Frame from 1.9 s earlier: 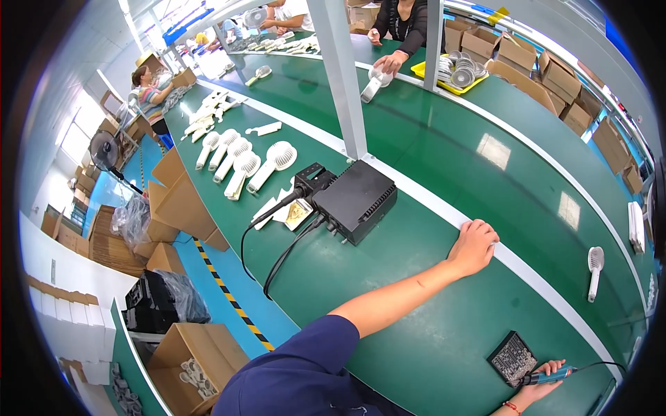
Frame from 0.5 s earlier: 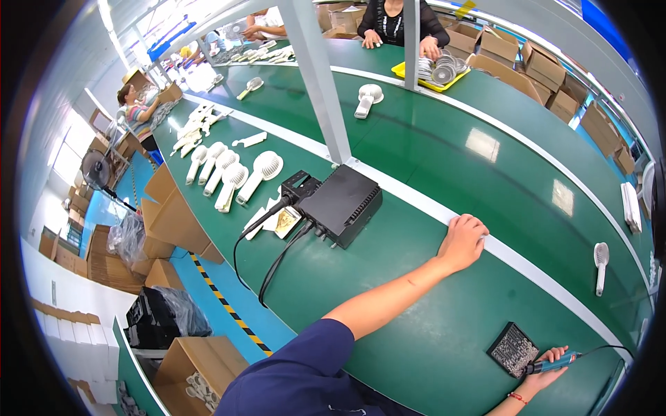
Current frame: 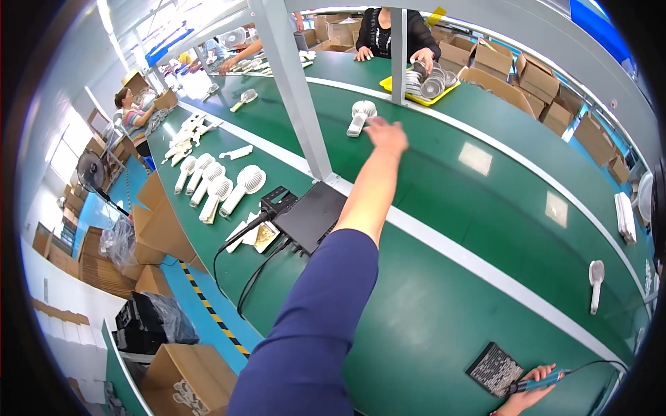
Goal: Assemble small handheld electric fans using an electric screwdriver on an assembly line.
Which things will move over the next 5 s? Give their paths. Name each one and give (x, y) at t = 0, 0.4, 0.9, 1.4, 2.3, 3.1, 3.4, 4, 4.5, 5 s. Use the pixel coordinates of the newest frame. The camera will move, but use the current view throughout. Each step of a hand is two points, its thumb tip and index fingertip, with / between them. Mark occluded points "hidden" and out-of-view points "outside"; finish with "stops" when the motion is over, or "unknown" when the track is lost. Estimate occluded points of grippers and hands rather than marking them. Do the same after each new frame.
teal electric screwdriver: (537, 383) (538, 385) (536, 369) (539, 390) (548, 379) (531, 390) (531, 389) (541, 383) (536, 367) (526, 362)
white handheld fan with metal loop: (360, 118) (366, 122) (402, 138) (420, 328) (434, 349) (435, 348) (438, 349) (442, 350) (435, 348) (435, 348)
left hand: (388, 132)/(382, 123) (382, 138)/(377, 133) (429, 149)/(430, 138) (441, 350)/(455, 332) (442, 370)/(464, 352) (449, 372)/(455, 367) (450, 372)/(455, 367) (452, 373)/(455, 367) (448, 368)/(458, 359) (451, 366)/(460, 355)
right hand: (553, 374)/(553, 360) (559, 378)/(554, 368) (555, 368)/(555, 353) (561, 383)/(563, 369) outside/(572, 359) (557, 404)/(563, 372) (558, 404)/(565, 371) (568, 403)/(575, 356) (542, 383)/(520, 341) (540, 386)/(509, 327)

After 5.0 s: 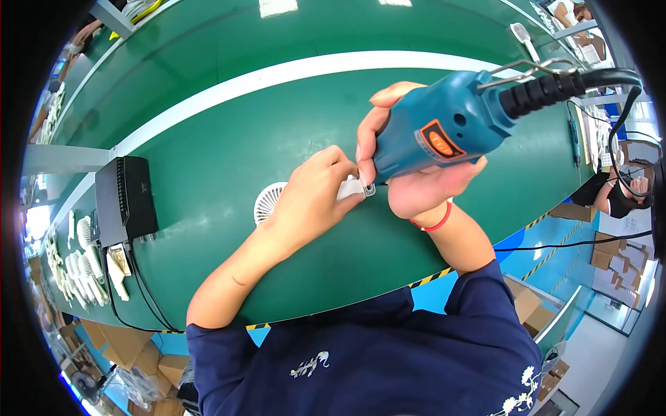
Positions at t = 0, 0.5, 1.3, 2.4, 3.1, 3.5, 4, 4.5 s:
teal electric screwdriver: (435, 130) (480, 85) (513, 123) (430, 135) (426, 146) (467, 191) (537, 176) (490, 151)
white handheld fan with metal loop: (312, 196) (315, 194) (316, 194) (316, 198) (313, 200) (309, 201) (312, 201) (289, 183)
left hand: (359, 194)/(357, 175) (356, 199)/(354, 180) (362, 187)/(362, 164) (355, 204)/(357, 191) (358, 200)/(361, 188) (355, 200)/(363, 188) (357, 200)/(362, 185) (339, 176)/(355, 157)
right hand: (502, 159)/(361, 99) (550, 113)/(447, 39) (589, 159)/(518, 50) (504, 174)/(360, 106) (496, 192)/(362, 109) (523, 246)/(434, 144) (585, 209)/(550, 123) (502, 130)/(492, 126)

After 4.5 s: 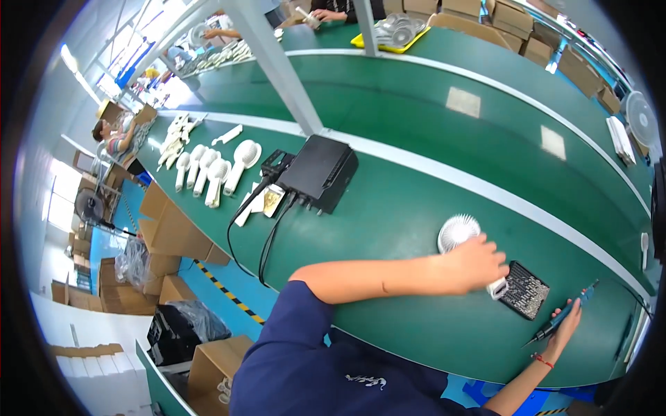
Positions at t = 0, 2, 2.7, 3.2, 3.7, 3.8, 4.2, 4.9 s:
teal electric screwdriver: (563, 315) (557, 299) (577, 301) (577, 285) (578, 286) (578, 287) (578, 283) (574, 288)
white handheld fan with metal loop: (471, 255) (532, 147) stops
left hand: (474, 274)/(491, 268) (456, 214)/(466, 197) (477, 224)/(484, 204) unknown
right hand: (580, 300)/(575, 296) (567, 289)/(566, 286) (571, 303)/(583, 296) (571, 291)/(580, 297) (573, 287)/(579, 296) (573, 287)/(579, 296) (574, 284)/(582, 293) (567, 285)/(577, 294)

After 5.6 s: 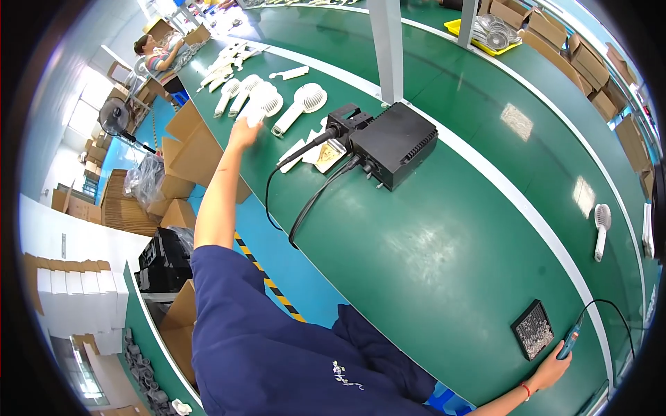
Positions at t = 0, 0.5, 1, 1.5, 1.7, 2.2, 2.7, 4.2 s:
teal electric screwdriver: (568, 344) (568, 344) (565, 347) (558, 359) stops
white handheld fan with loose casing: (260, 107) (440, 147) (511, 260) (509, 267) (504, 264) (493, 272) (490, 277) (467, 244)
left hand: (264, 122)/(253, 122) (425, 179)/(434, 174) (502, 281)/(504, 271) (488, 284)/(497, 263) (488, 290)/(496, 267) (491, 281)/(500, 244) (485, 288)/(498, 246) (457, 244)/(466, 200)
right hand: (565, 342)/(570, 352) (561, 347)/(568, 355) (561, 349)/(570, 357) (495, 286)/(506, 270) (495, 284)/(498, 273) (482, 293)/(489, 284) (480, 293)/(500, 287) (474, 295)/(486, 283)

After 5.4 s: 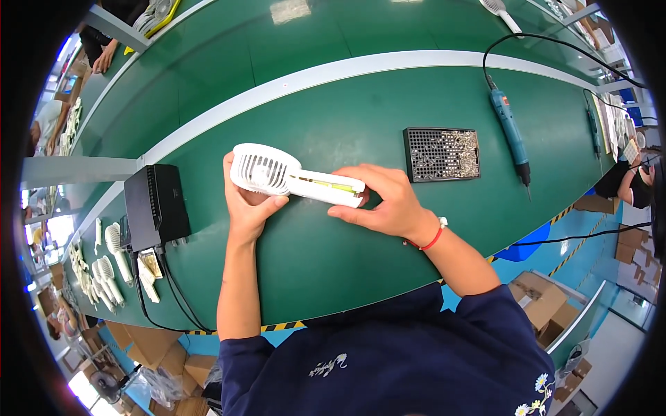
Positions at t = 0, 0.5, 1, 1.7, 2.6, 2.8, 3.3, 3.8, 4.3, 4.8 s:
white handheld fan with loose casing: (293, 180) (295, 177) (295, 179) (284, 183) (272, 195) (273, 185) (273, 183) (278, 175) (277, 174) (279, 167)
left hand: (286, 197)/(251, 150) (289, 196)/(246, 149) (292, 198)/(245, 151) (310, 216)/(304, 160) (308, 223)/(314, 184) (276, 202)/(306, 172) (261, 196)/(304, 172) (259, 195)/(304, 157) (260, 194)/(306, 156) (270, 187)/(289, 162)
right hand: (334, 210)/(339, 177) (337, 207)/(339, 176) (340, 207)/(343, 177) (328, 212)/(333, 180) (318, 231)/(323, 202) (316, 229)/(321, 197) (319, 224)/(319, 194) (321, 227)/(309, 207) (318, 231)/(309, 205) (303, 232)/(306, 179)

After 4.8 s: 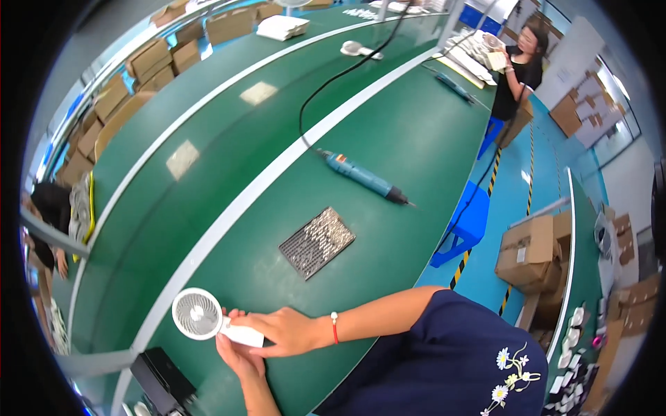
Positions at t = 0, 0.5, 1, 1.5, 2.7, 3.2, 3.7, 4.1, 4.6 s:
white handheld fan with loose casing: (214, 321) (225, 259) (220, 270) (220, 239) (215, 263) (235, 306) (240, 310) (241, 309) (234, 304)
left hand: (217, 337)/(222, 313) (236, 279)/(233, 248) (218, 284)/(222, 263) (222, 272)/(229, 241) (211, 277)/(233, 259) (232, 319)/(251, 303) (246, 325)/(256, 307) (250, 327)/(255, 309) (248, 324)/(243, 306)
right hand: (256, 355)/(233, 321) (259, 300)/(254, 258) (251, 311)/(244, 271) (272, 277)/(257, 264) (263, 267)/(253, 275) (246, 313)/(241, 303) (250, 320)/(242, 316) (254, 322)/(245, 314) (253, 324)/(243, 299)

